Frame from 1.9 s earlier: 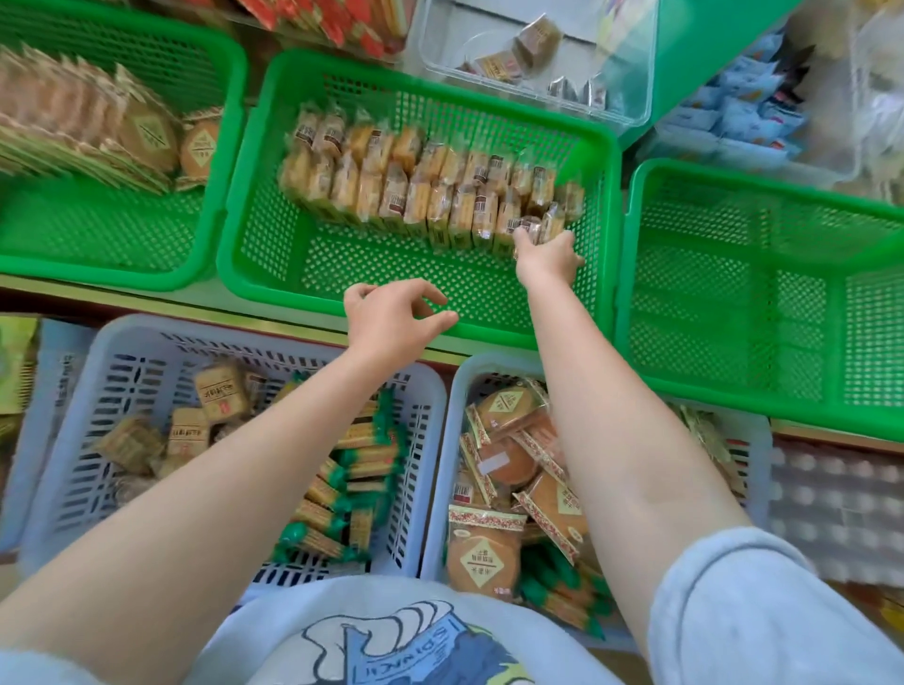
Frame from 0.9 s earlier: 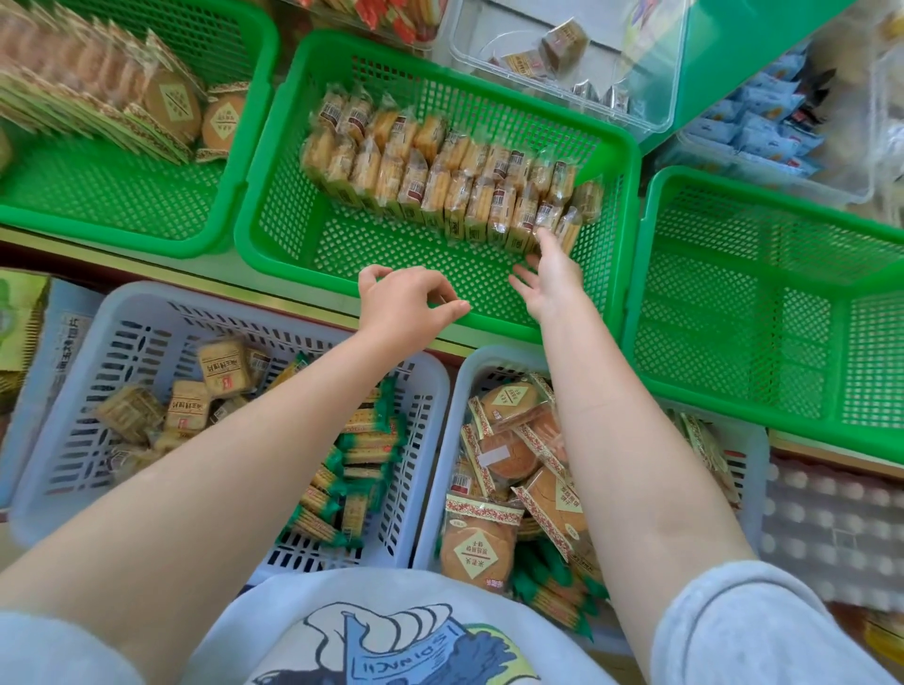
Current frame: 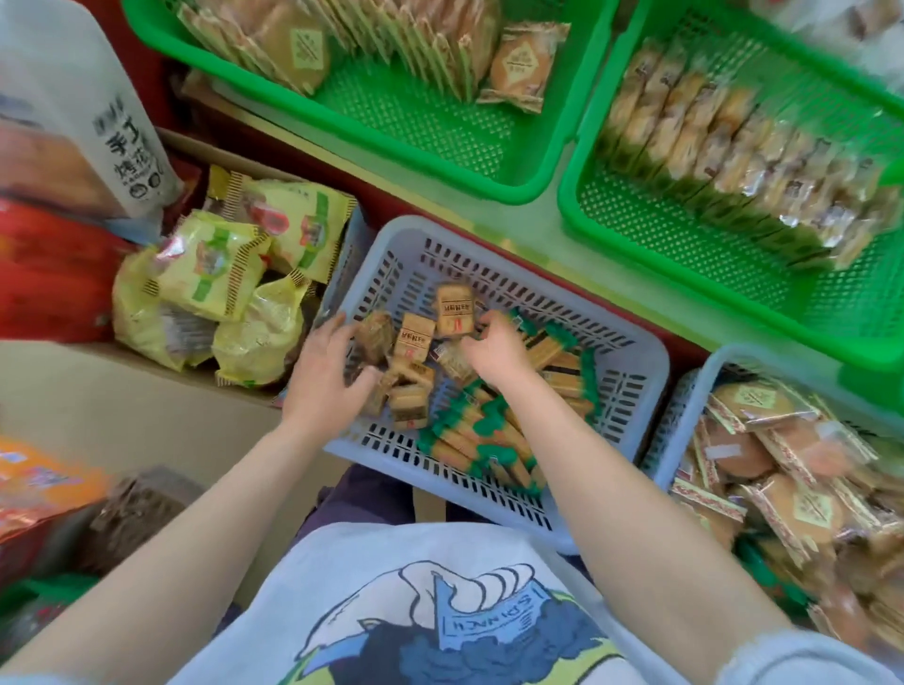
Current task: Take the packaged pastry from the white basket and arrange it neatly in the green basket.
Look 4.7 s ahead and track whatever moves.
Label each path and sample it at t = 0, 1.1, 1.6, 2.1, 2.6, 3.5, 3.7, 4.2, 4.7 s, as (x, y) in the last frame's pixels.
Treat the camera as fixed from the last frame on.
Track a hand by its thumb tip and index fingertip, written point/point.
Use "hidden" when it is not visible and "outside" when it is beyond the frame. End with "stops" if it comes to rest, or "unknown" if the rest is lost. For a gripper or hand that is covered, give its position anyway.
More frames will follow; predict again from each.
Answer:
small tan wrapped pastry: (455, 309) (383, 360) (385, 350) (547, 287) (670, 204) (596, 183) (598, 180) (604, 159) (604, 159)
small tan wrapped pastry: (455, 362) (453, 361) (475, 332) (588, 282) (674, 219) (628, 169) stops
left hand: (374, 366)/(357, 325) (374, 362)/(360, 329) (374, 354)/(365, 330) (562, 261)/(546, 257) (633, 146)/(614, 110) (604, 195)/(597, 111) (604, 198)/(599, 111) (499, 201)/(500, 161) (327, 369)/(310, 317)
right hand: (462, 333)/(476, 320) (462, 351)/(493, 354) (467, 337)/(497, 336) (591, 249)/(603, 236) (699, 181)/(687, 194) (601, 134)/(607, 203) (607, 125)/(615, 193) (623, 192)/(620, 198) (403, 414)/(425, 355)

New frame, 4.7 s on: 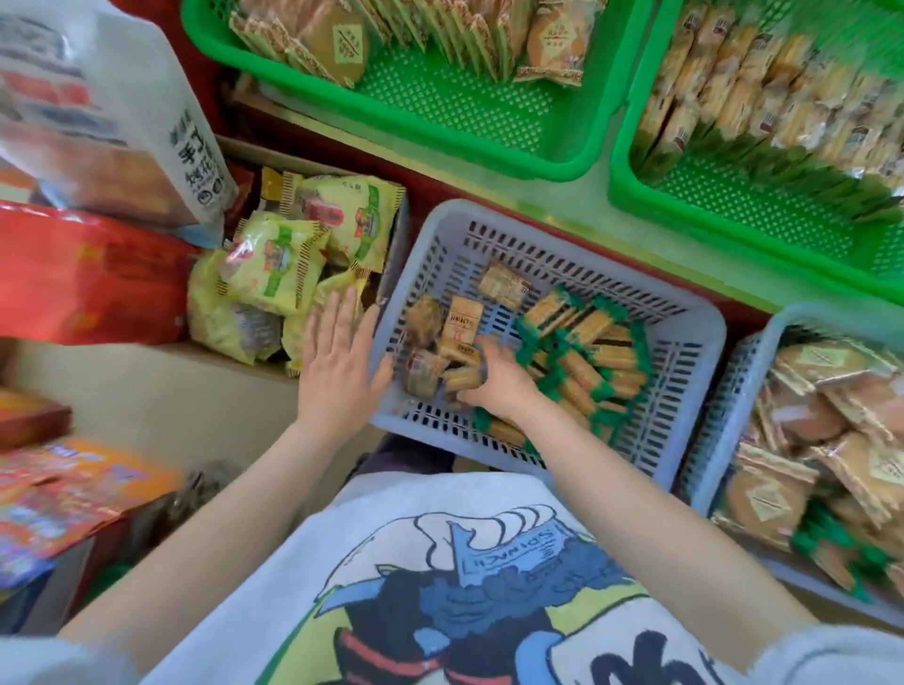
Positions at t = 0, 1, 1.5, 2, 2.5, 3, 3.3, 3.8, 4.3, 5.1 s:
small tan wrapped pastry: (458, 352) (521, 306) (634, 240) (774, 154) (718, 146) (722, 137) (720, 157) stops
small tan wrapped pastry: (462, 379) (478, 294) (627, 259) (769, 171) (692, 148) (693, 140) stops
small tan wrapped pastry: (462, 319) (462, 319) (462, 319) (462, 319) (462, 319) (462, 319) (462, 319) (462, 319) (466, 321) (426, 336)
left hand: (388, 353)/(367, 305) (479, 271)/(490, 263) (634, 223)/(604, 220) (705, 133)/(668, 84) (675, 175)/(649, 96) (673, 174)/(645, 103) (672, 177)/(647, 107) (630, 164)/(623, 100) (397, 334)/(383, 288) (405, 325)/(389, 280)
right hand: (458, 393)/(474, 336) (531, 283)/(525, 274) (673, 232)/(669, 268) (798, 140)/(796, 168) (697, 117)/(762, 157) (691, 103)/(696, 152) (692, 100)/(702, 150) (706, 140)/(700, 156) (478, 318)/(484, 329) (431, 328)/(424, 315)

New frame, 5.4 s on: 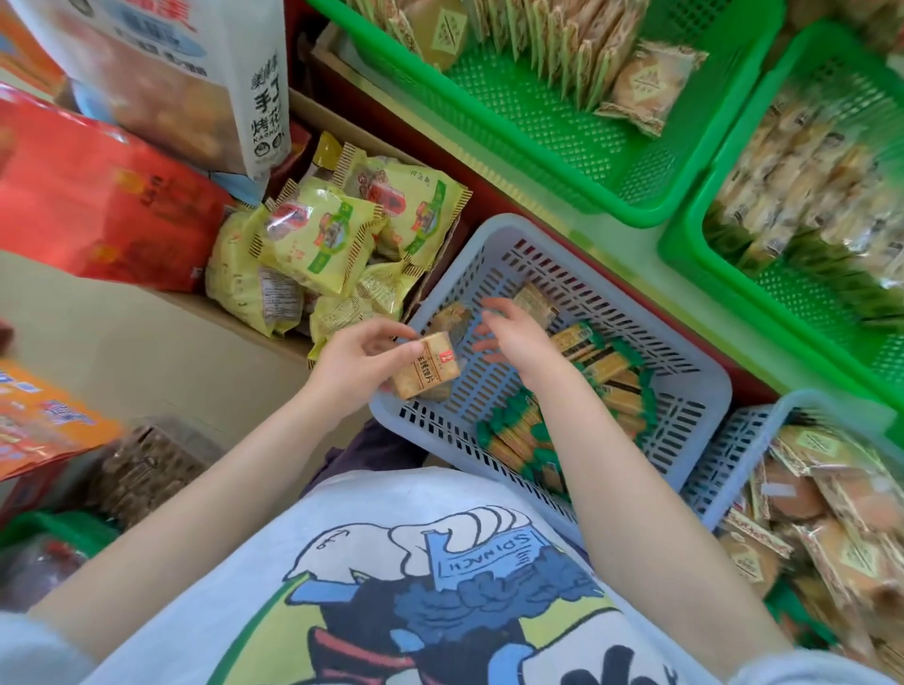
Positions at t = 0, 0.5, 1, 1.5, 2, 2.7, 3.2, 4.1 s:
small tan wrapped pastry: (427, 364) (417, 374) (579, 337) (852, 347) (869, 286) (788, 251) stops
small tan wrapped pastry: (449, 321) (477, 313) (641, 317) (872, 335) (888, 283) (814, 262) (822, 256) (820, 270)
left hand: (420, 342)/(417, 334) (413, 363)/(414, 343) (577, 275)/(580, 305) (886, 322)/(811, 295) (779, 289)/(752, 225) (775, 292)/(724, 253) (778, 291)/(709, 273) (462, 337)/(454, 278)
right hand: (482, 309)/(480, 300) (476, 303)/(499, 296) (640, 343)/(648, 289) (892, 369)/outside (869, 274)/(897, 294) (781, 239)/(797, 273) (799, 221)/(796, 258) (541, 311)/(563, 309)

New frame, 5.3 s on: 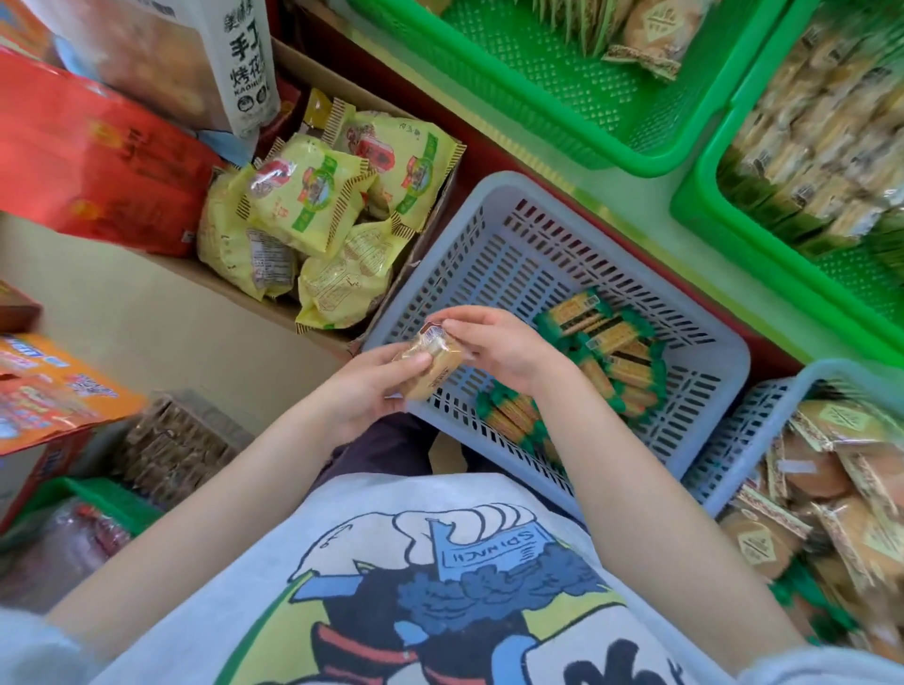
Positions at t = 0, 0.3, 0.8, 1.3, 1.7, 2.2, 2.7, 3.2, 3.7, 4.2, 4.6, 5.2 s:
small tan wrapped pastry: (431, 362) (385, 365) (393, 364) (440, 317) (738, 316) outside (858, 236) (861, 226) (872, 240) stops
small tan wrapped pastry: (446, 344) (444, 344) (441, 343) (540, 285) (770, 308) outside (872, 242) (882, 231) (883, 251) stops
round brown pastry in clear packet: (866, 544) (866, 544) (866, 544) (866, 544) (866, 544) (866, 544) (866, 544) (866, 544) (866, 544) (866, 544) (881, 543) outside
left hand: (431, 358)/(440, 355) (393, 362)/(376, 345) (399, 359)/(381, 347) (448, 307)/(440, 279) (784, 277)/(755, 271) outside (835, 280)/(772, 273) (835, 281)/(770, 273) (841, 280)/(776, 272) outside (861, 523)/(845, 521) outside/(903, 547)
right hand: (444, 327)/(427, 325) (435, 331)/(472, 328) (429, 335)/(455, 321) (550, 278)/(564, 265) (772, 306)/(802, 294) outside (862, 237)/outside (853, 220)/(826, 224) (881, 235)/(850, 248) outside (835, 559)/outside outside

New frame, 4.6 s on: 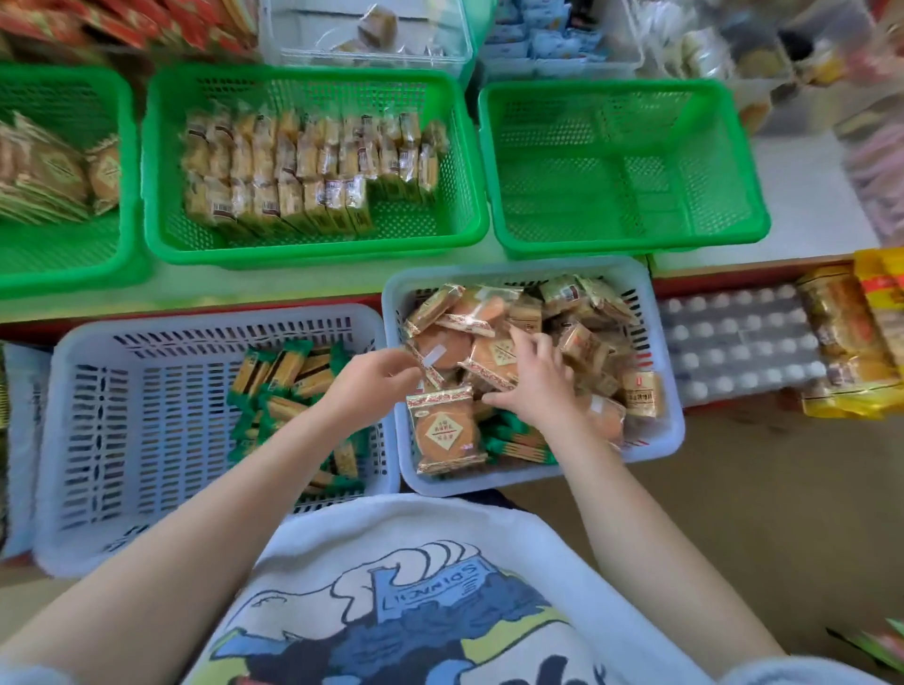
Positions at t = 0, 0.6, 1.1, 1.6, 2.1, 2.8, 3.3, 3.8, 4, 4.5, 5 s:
round brown pastry in clear packet: (497, 360) (479, 353) (423, 367) (451, 370) (381, 410) (328, 328) outside outside outside outside outside
round brown pastry in clear packet: (477, 312) (477, 312) (488, 305) (448, 353) (373, 398) (343, 321) outside outside outside outside outside
round brown pastry in clear packet: (432, 309) (432, 309) (432, 309) (432, 309) (433, 320) (373, 315) (14, 274) outside outside outside outside
left hand: (417, 367)/(424, 372) (480, 357)/(480, 356) (432, 375)/(418, 358) (447, 352)/(446, 355) (375, 394)/(373, 390) (325, 309)/(336, 324) outside outside outside outside outside
right hand: (482, 394)/(517, 330) (524, 381)/(492, 343) (497, 301)/(495, 315) (486, 328)/(492, 365) (442, 292)/(445, 304) (358, 288)/(377, 272) outside outside outside/(5, 209) outside outside

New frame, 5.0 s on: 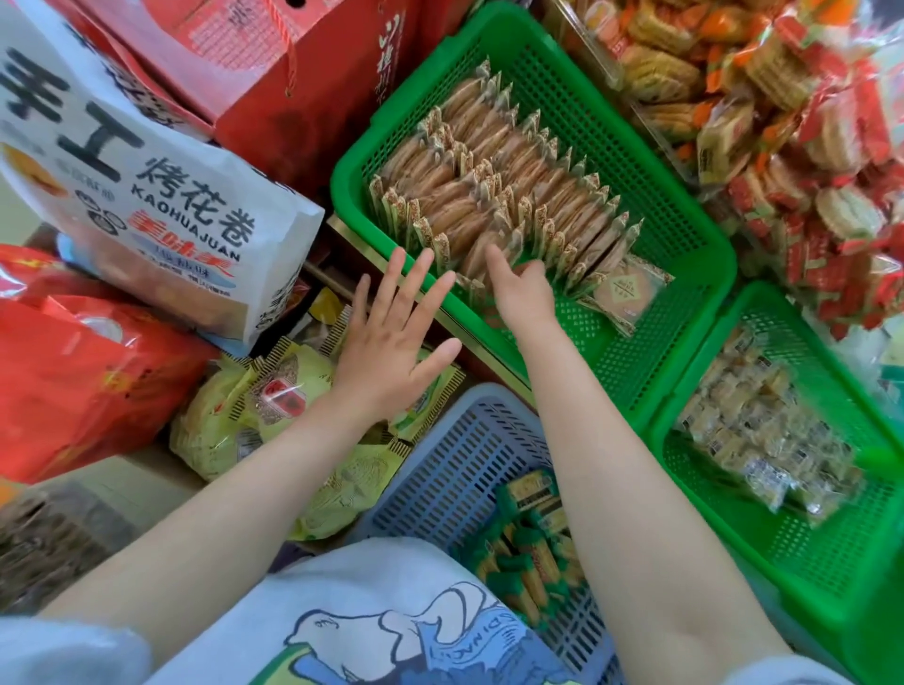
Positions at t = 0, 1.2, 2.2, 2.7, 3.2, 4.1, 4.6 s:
round brown pastry in clear packet: (494, 275) (500, 258) (500, 258) (500, 258) (500, 258) hidden hidden
bunch of green-ended pastry packets: (544, 562) (544, 562) (561, 585) (688, 661) outside (893, 578) (855, 533)
left hand: (450, 334)/(443, 270) (554, 469)/(550, 447) (535, 592)/(522, 581) (750, 638)/(737, 653) outside/(850, 667) (866, 614)/(880, 567) (866, 612)/(885, 569)
right hand: (493, 242)/(533, 263) (667, 519)/(645, 522) (542, 598)/(572, 578) outside/(727, 638) outside (903, 586)/(903, 588) (863, 549)/(862, 542)

